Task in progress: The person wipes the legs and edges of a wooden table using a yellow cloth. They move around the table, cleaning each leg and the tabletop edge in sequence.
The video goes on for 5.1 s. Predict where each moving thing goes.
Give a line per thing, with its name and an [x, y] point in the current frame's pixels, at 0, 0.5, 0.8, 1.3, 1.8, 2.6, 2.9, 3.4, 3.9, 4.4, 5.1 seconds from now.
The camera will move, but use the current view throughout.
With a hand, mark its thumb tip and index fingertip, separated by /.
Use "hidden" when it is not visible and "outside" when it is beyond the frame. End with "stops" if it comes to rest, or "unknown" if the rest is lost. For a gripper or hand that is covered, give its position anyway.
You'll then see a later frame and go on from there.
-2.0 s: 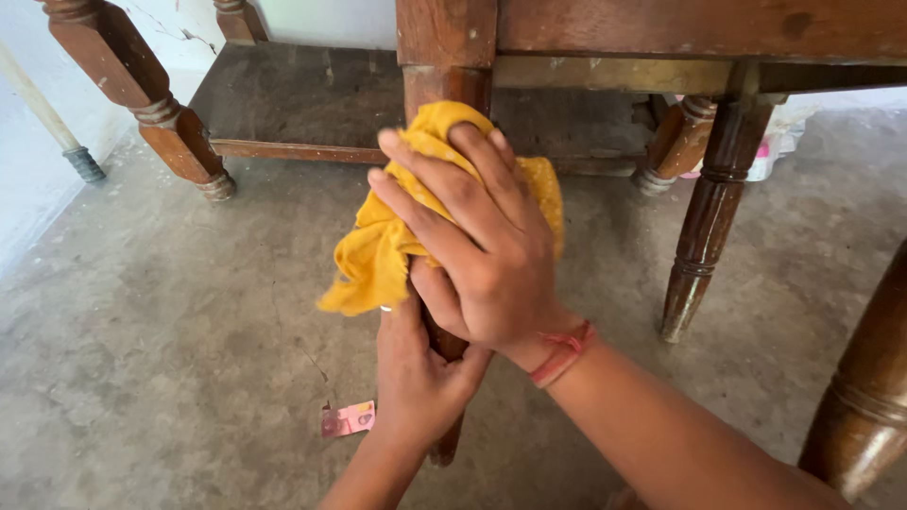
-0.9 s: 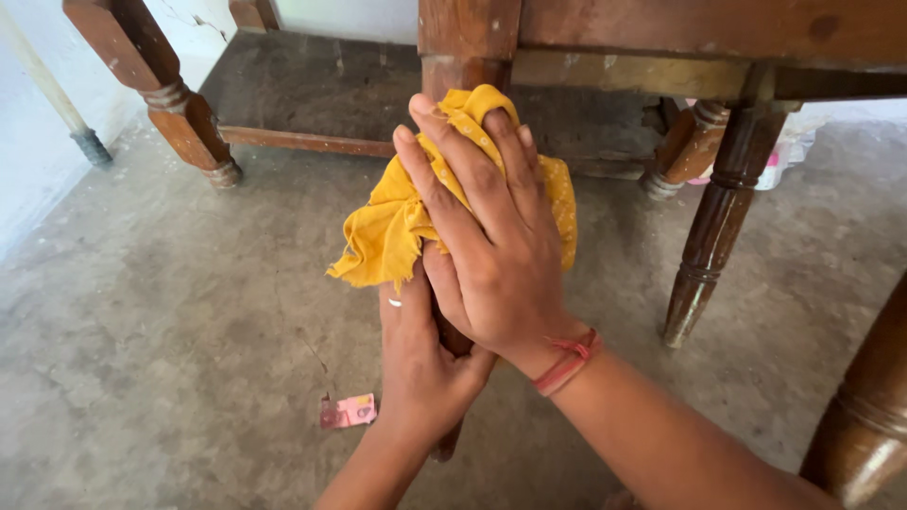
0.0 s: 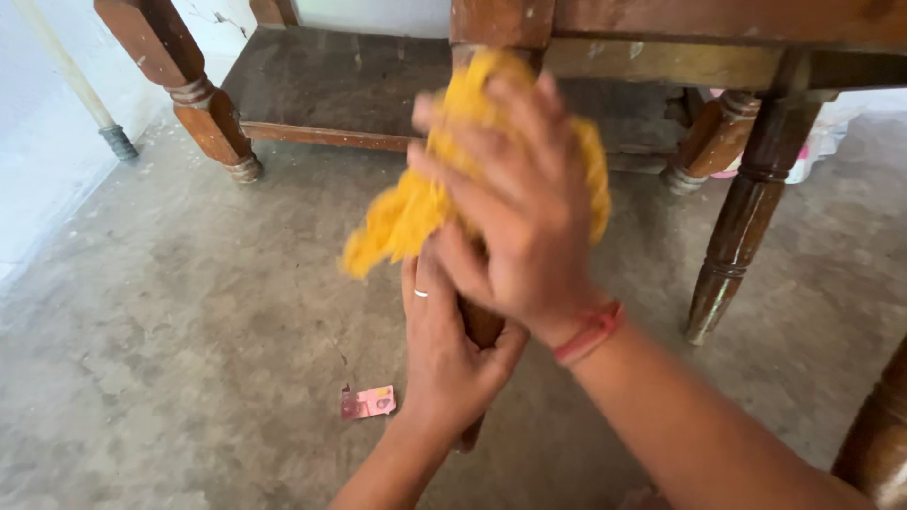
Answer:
yellow cloth: [475, 159] [496, 148] [484, 122] [484, 170] [482, 178] [486, 135] [486, 160] [481, 146] [485, 117] [492, 158] [489, 128]
left hand: [518, 316]/[456, 229] [513, 316]/[430, 219] [501, 322]/[435, 216] [512, 320]/[435, 221] [509, 314]/[445, 220] [506, 318]/[436, 213] [514, 318]/[435, 221] [507, 328]/[435, 222] [501, 327]/[430, 217] [512, 322]/[436, 221] [507, 326]/[430, 218]
right hand: [430, 181]/[393, 144] [426, 189]/[414, 201] [447, 181]/[423, 158] [432, 212]/[411, 209] [430, 229]/[427, 233] [455, 206]/[427, 187] [430, 211]/[434, 217] [455, 199]/[452, 211] [469, 156]/[438, 135] [437, 202]/[429, 209] [469, 175]/[453, 166]

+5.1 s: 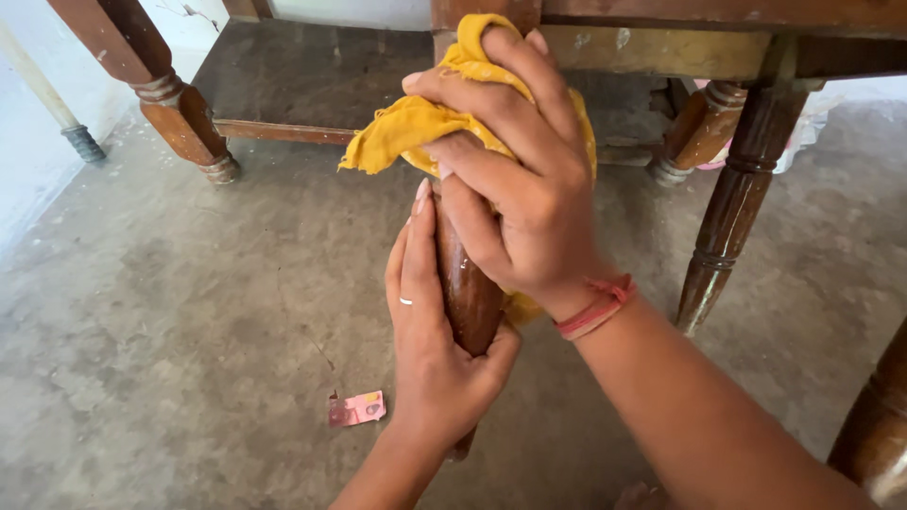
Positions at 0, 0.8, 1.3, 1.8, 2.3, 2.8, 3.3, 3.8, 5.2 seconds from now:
yellow cloth: [479, 120] [488, 174] [497, 163] [489, 169] [499, 176] [471, 164] [502, 98] [520, 124] [514, 64]
left hand: [498, 322]/[419, 213] [507, 313]/[456, 232] [494, 320]/[439, 227] [501, 308]/[381, 221] [505, 312]/[373, 235] [499, 309]/[419, 226] [490, 314]/[430, 225] [503, 325]/[374, 217] [496, 326]/[408, 217]
right hand: [459, 168]/[443, 160] [406, 223]/[407, 203] [386, 207]/[384, 199] [415, 213]/[376, 191] [417, 242]/[426, 244] [441, 220]/[423, 204] [443, 92]/[418, 27] [429, 35]/outside [590, 66]/outside

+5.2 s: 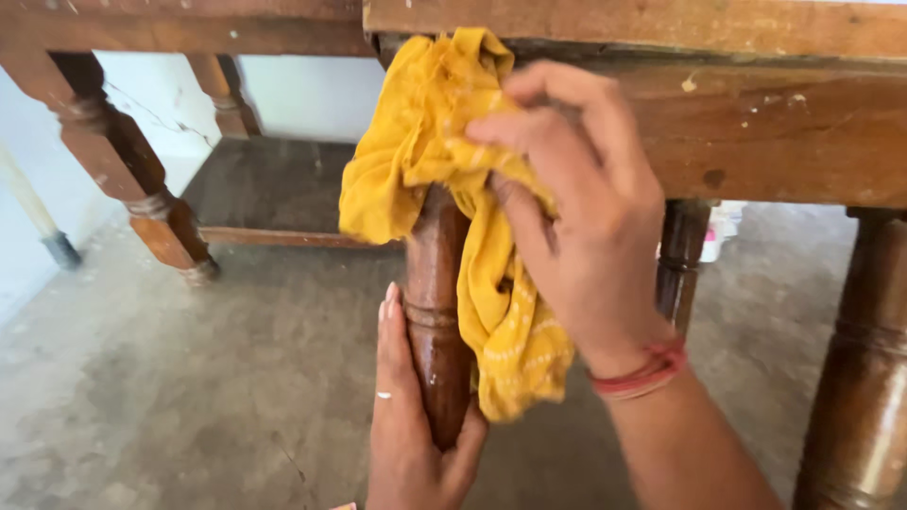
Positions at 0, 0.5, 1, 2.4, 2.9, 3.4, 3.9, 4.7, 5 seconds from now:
yellow cloth: [461, 191] [408, 197] [410, 199] [420, 195] [417, 224] [442, 239] [439, 234] [450, 223] [437, 260]
left hand: [468, 398]/[385, 307] [440, 308]/[324, 204] [436, 291]/[354, 230] [436, 286]/[352, 231] [440, 285]/[386, 247] [440, 278]/[402, 260] [445, 267]/[401, 239] [462, 292]/[412, 269] [449, 276]/[404, 248]
right hand: [519, 188]/[501, 147] [365, 211]/[335, 128] [371, 222]/[338, 153] [381, 177]/[342, 120] [375, 242]/[350, 201] [377, 251]/[353, 210] [384, 251]/[356, 207] [422, 220]/[397, 164] [388, 265]/[361, 241]

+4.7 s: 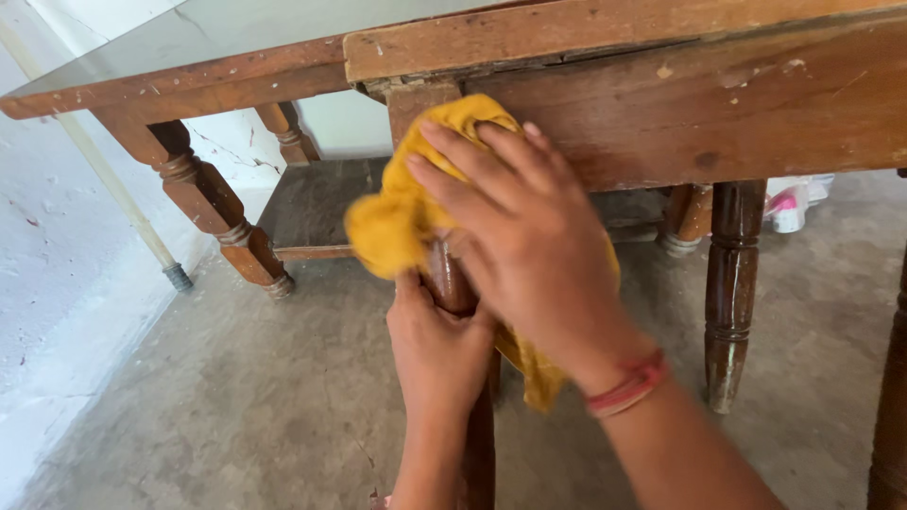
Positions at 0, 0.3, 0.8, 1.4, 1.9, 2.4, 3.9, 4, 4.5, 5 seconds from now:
yellow cloth: [468, 220] [460, 256] [469, 237] [473, 190] [487, 186] [486, 187] [469, 240] [493, 210] [450, 223] [448, 233]
left hand: [492, 284]/[444, 264] [478, 269]/[435, 246] [488, 276]/[448, 253] [494, 278]/[435, 243] [492, 277]/[435, 242] [489, 282]/[427, 234] [501, 284]/[425, 234] [496, 276]/[430, 224] [500, 289]/[436, 253] [493, 315]/[444, 281]
right hand: [442, 219]/[413, 170] [415, 263]/[388, 243] [445, 247]/[415, 220] [466, 183]/[413, 159] [463, 171]/[435, 150] [464, 181]/[439, 158] [427, 225]/[412, 173] [461, 172]/[449, 106] [413, 206]/[390, 169] [438, 230]/[408, 209]

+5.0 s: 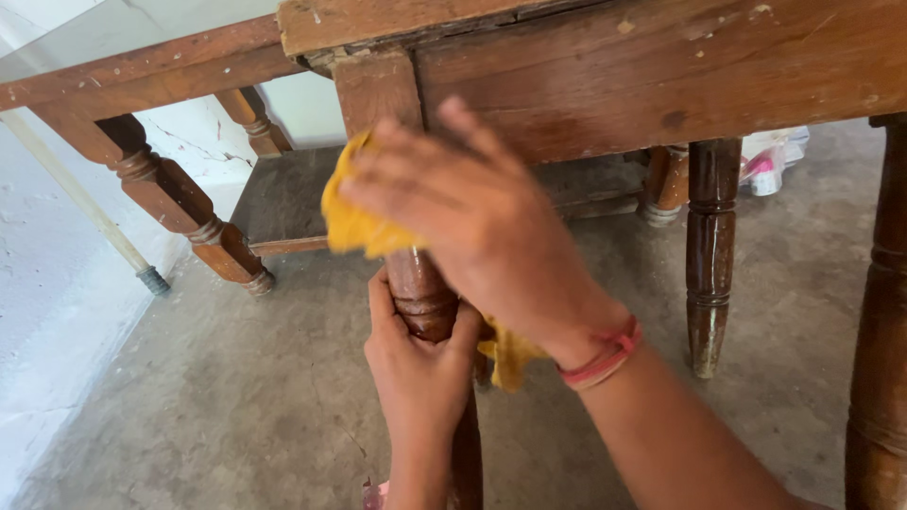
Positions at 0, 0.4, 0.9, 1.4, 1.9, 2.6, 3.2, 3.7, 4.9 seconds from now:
yellow cloth: [411, 224] [407, 256] [435, 277] [453, 282] [457, 291] [457, 336] [452, 332] [456, 344] [457, 319]
left hand: [467, 306]/[415, 274] [485, 329]/[412, 275] [509, 381]/[443, 319] [512, 381]/[461, 329] [521, 375]/[449, 314] [508, 380]/[438, 310] [517, 381]/[438, 310] [513, 382]/[424, 303] [521, 383]/[482, 318]
right hand: [401, 221]/[366, 201] [419, 244]/[364, 228] [403, 291]/[369, 291] [409, 324]/[394, 303] [406, 327]/[386, 303] [431, 369]/[394, 345] [417, 372]/[400, 337] [420, 358]/[399, 335] [421, 346]/[402, 331]

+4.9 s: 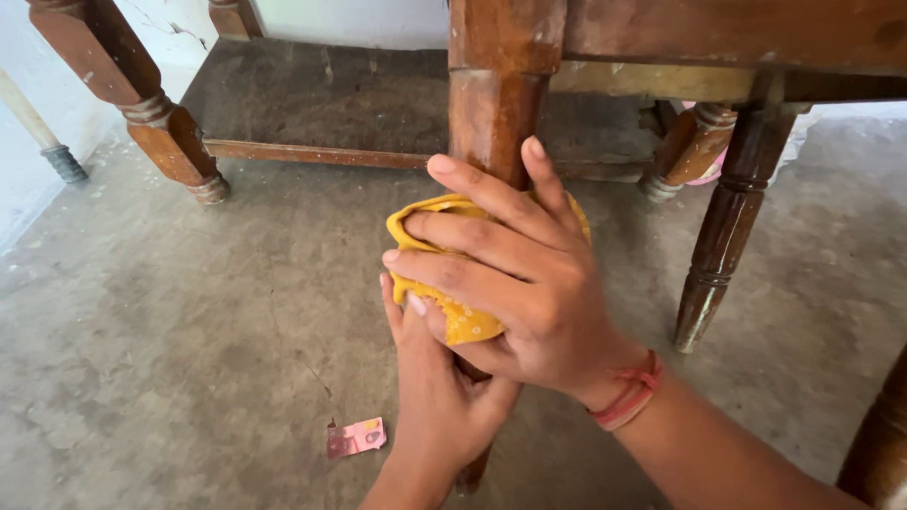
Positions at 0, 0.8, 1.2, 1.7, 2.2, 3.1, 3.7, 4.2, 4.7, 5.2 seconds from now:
yellow cloth: [471, 266] [456, 232] [480, 268] [467, 233] [468, 203] [472, 247] [464, 230] [497, 234] [493, 205] [499, 220]
left hand: [521, 348]/[490, 271] [510, 354]/[450, 267] [508, 360]/[483, 288] [559, 319]/[452, 182] [503, 169]/[438, 107] [508, 219]/[449, 206] [510, 194]/[441, 181] [491, 163]/[414, 84] [515, 156]/[367, 49] [505, 134]/outside
right hand: [421, 293]/[401, 272] [407, 265]/[390, 236] [369, 299]/[378, 281] [435, 291]/[417, 193] [519, 136]/outside [521, 146]/outside [532, 139]/outside [555, 136]/outside [538, 130]/outside [552, 125]/outside

